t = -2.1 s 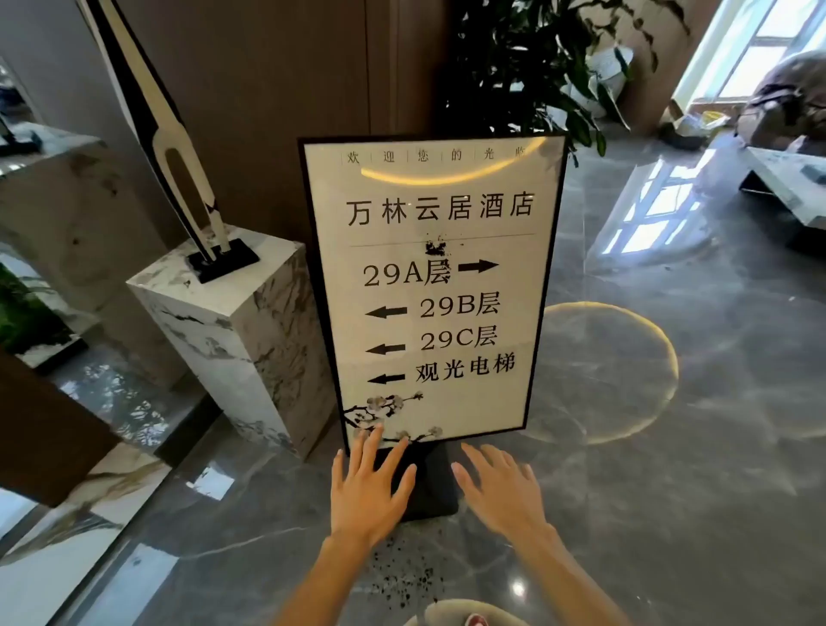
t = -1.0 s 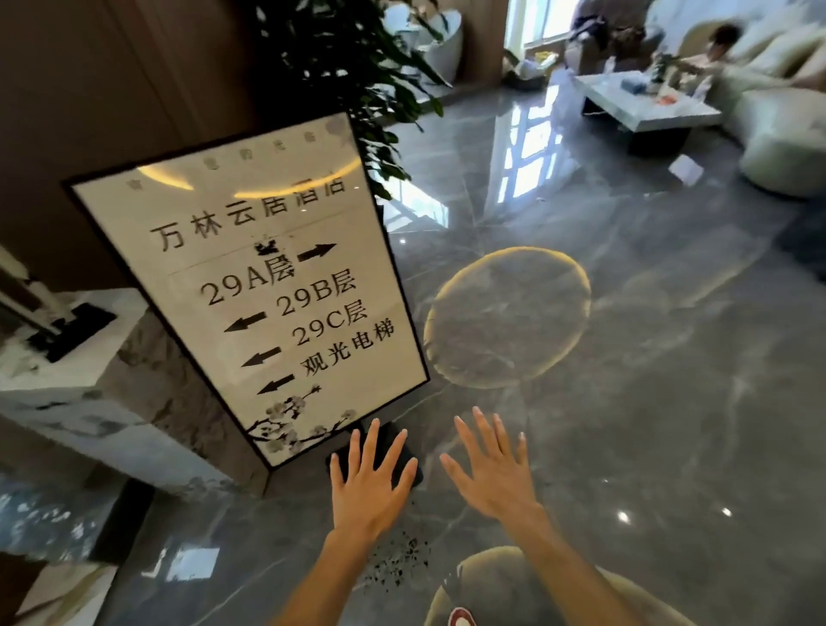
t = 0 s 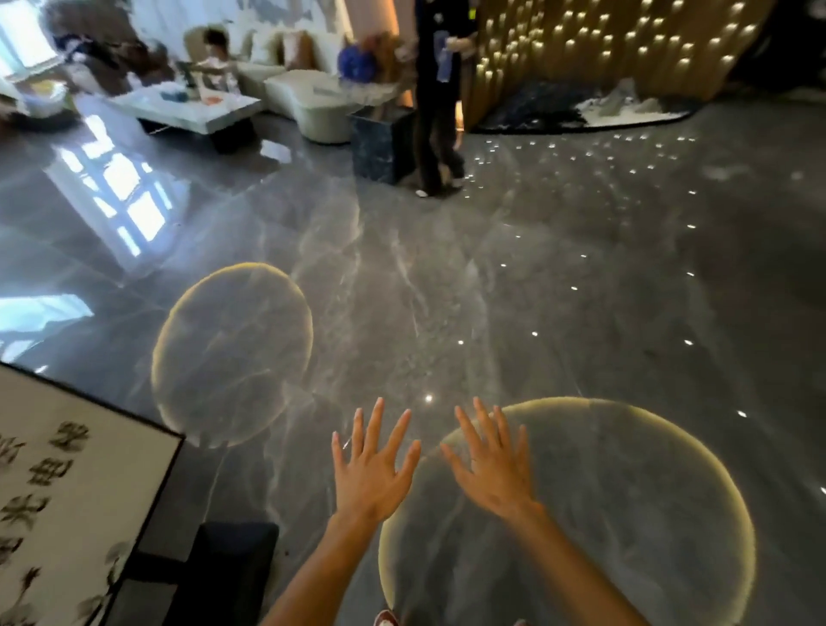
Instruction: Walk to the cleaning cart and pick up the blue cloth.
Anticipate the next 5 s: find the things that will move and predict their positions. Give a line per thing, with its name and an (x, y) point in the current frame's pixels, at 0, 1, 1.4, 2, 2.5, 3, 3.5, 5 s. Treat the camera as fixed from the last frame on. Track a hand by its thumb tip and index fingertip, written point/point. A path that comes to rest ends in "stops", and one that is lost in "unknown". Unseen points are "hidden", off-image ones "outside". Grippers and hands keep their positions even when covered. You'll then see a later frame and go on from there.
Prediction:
left hand: (417, 445)/(405, 408) outside outside outside outside unknown
right hand: (445, 447)/(461, 405) outside outside outside unknown

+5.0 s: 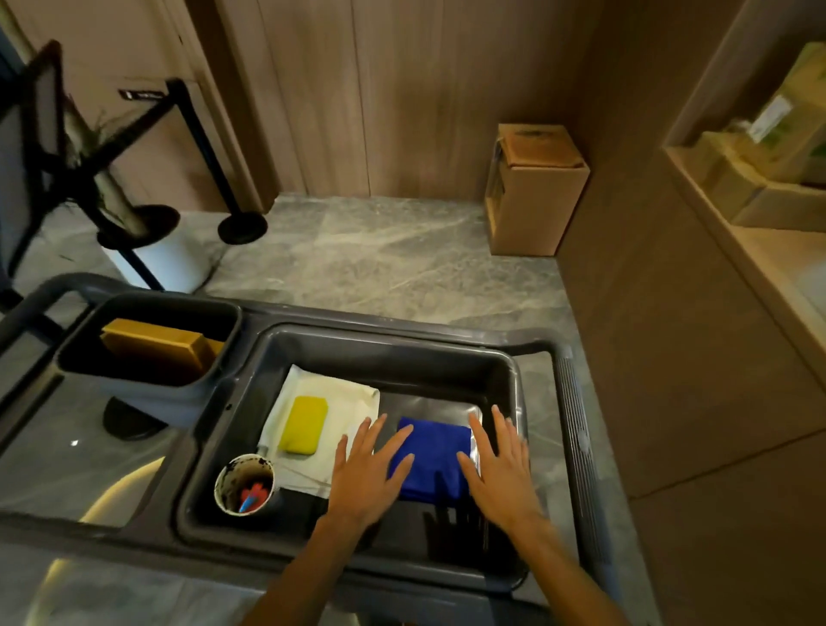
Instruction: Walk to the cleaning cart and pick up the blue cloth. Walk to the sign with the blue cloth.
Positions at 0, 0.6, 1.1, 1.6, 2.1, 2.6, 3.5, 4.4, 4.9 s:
blue cloth: (432, 459) (432, 459) (428, 458) (429, 456) (429, 441) (432, 404) (380, 278) outside outside
left hand: (410, 454)/(403, 421) (412, 459)/(410, 440) (404, 461)/(402, 438) (404, 458)/(399, 444) (400, 440)/(400, 434) (395, 392)/(396, 387) (314, 275)/(311, 261) outside unknown
right hand: (459, 455)/(477, 412) (434, 463)/(441, 444) (457, 475)/(455, 455) (465, 460)/(463, 457) (467, 458)/(463, 445) (472, 407)/(470, 395) (438, 253)/(436, 249) (31, 497)/(11, 485) outside

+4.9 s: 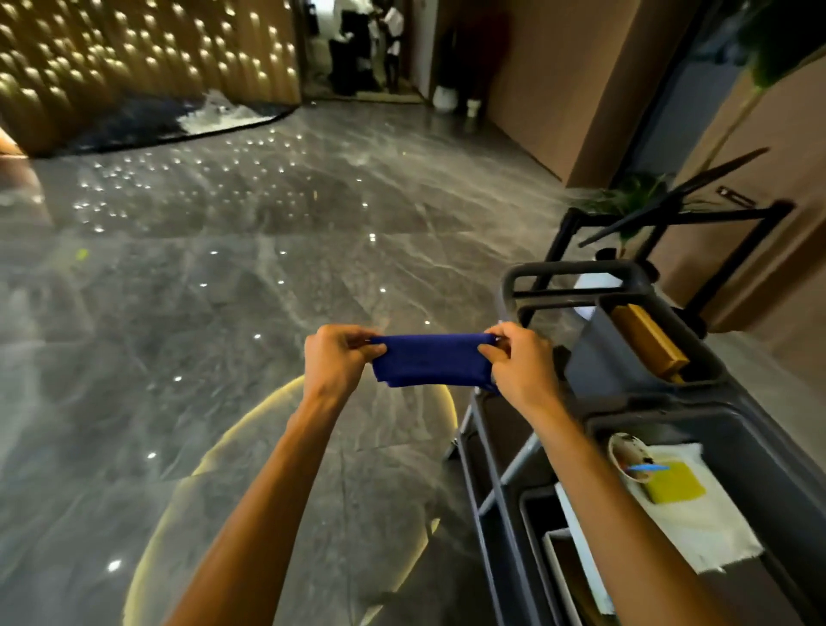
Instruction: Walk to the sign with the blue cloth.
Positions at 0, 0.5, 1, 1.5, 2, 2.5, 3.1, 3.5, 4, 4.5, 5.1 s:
blue cloth: (432, 360) (229, 362) (57, 389) outside outside outside outside outside outside hidden hidden
left hand: (377, 352)/(381, 340) (159, 385)/(158, 370) outside outside outside outside outside outside unknown
right hand: (486, 346)/(483, 339) (278, 329)/(270, 323) (99, 337)/(88, 334) outside outside outside outside outside outside unknown

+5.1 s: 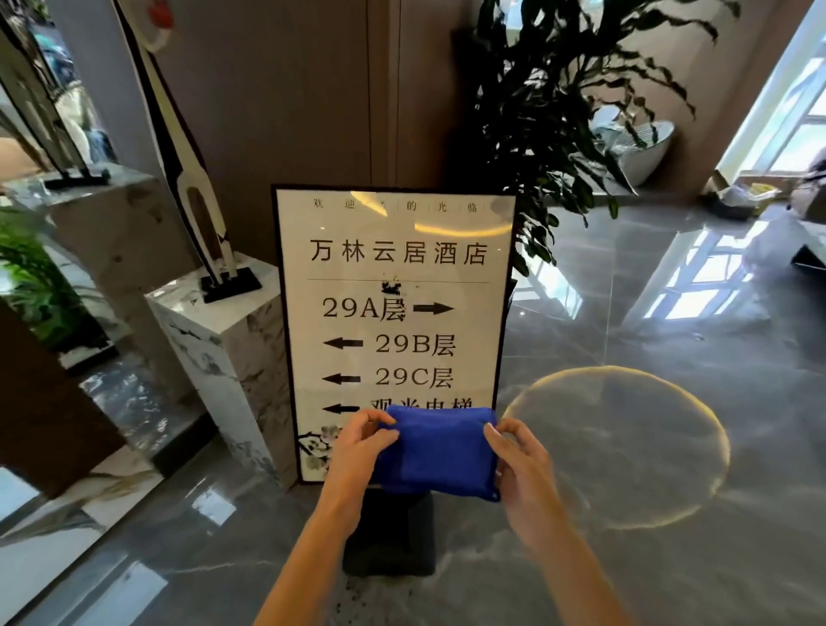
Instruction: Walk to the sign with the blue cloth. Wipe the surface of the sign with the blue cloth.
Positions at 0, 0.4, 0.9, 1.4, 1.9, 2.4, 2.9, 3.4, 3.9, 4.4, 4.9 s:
blue cloth: (438, 450) (445, 424) (394, 405) (442, 344) (481, 294) (460, 274) (327, 264) (368, 320) (451, 283) (343, 399) (467, 324)
left hand: (395, 435)/(398, 429) (412, 410)/(409, 396) (379, 373)/(374, 364) (309, 325)/(313, 312) (300, 303)/(284, 277) (296, 305)/(290, 283) (293, 309)/(286, 284) (285, 313)/(282, 291) (297, 320)/(286, 296) (296, 326)/(288, 299) (297, 359)/(296, 338)
right hand: (477, 431)/(482, 434) (477, 398)/(449, 415) (410, 389)/(395, 393) unknown

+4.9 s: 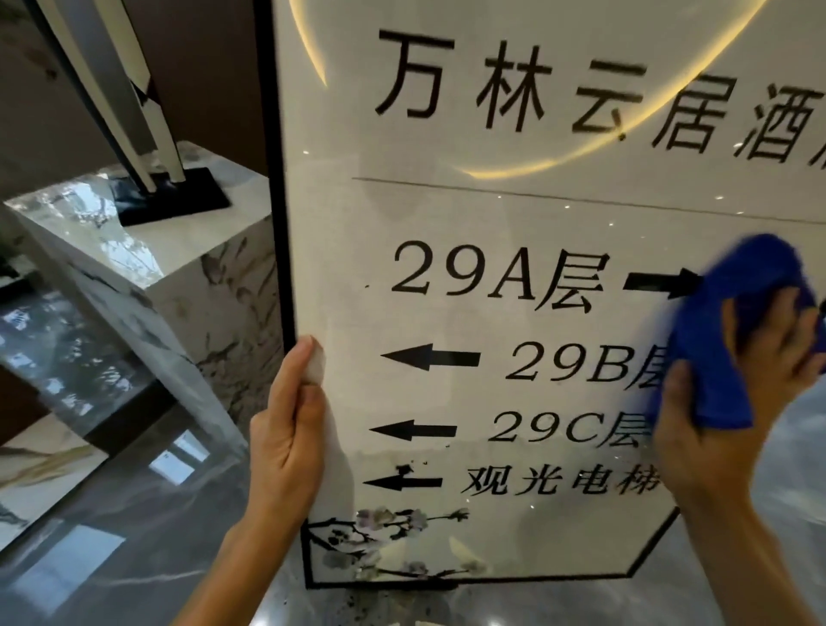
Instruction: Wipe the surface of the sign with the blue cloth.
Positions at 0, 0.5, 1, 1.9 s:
blue cloth: (741, 333) (381, 515) (670, 447) (530, 529)
left hand: (307, 384)/(305, 332) (308, 389)/(310, 343) (310, 444)/(314, 396) (309, 451)/(312, 405)
right hand: (685, 345)/(724, 277) (359, 560)/(337, 483) (621, 459)/(644, 406) (505, 560)/(501, 507)

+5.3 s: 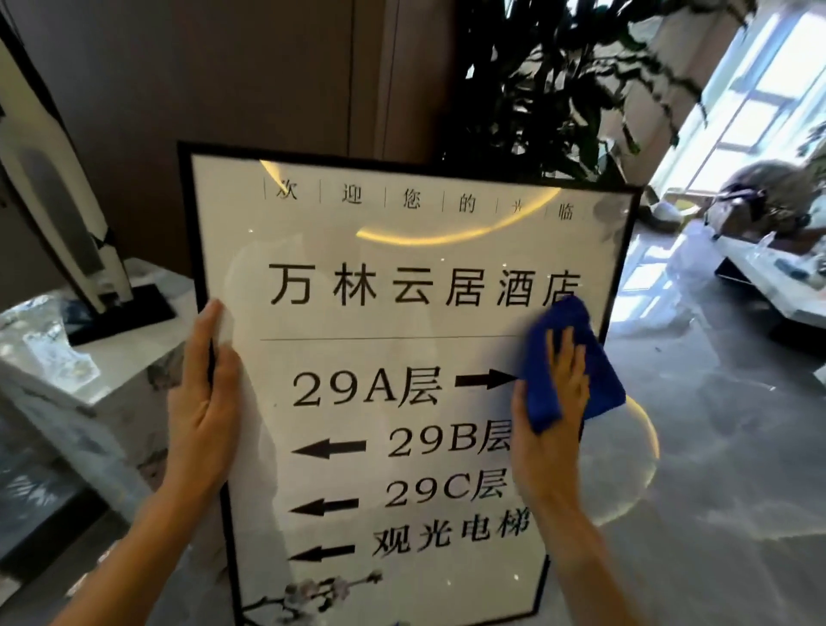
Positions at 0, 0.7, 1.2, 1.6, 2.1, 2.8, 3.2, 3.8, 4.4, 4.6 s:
blue cloth: (568, 365) (312, 441) (572, 279) (451, 226) (397, 232) (342, 395) (480, 363) (460, 361) (369, 502) (508, 422)
left hand: (228, 350)/(210, 305) (217, 356)/(215, 309) (234, 351)/(215, 308) (220, 355)/(210, 315) (249, 348)/(243, 310) (240, 364)/(236, 319) (244, 344)/(237, 295) (243, 334)/(239, 287) (230, 368)/(217, 324) (239, 397)/(234, 353)
right hand: (502, 391)/(536, 342) (275, 514)/(256, 421) (535, 294)/(572, 242) (389, 257)/(426, 182) (354, 281)/(360, 197) (284, 460)/(296, 365) (447, 398)/(460, 339) (409, 385)/(436, 329) (372, 547)/(336, 486) (477, 458)/(481, 398)

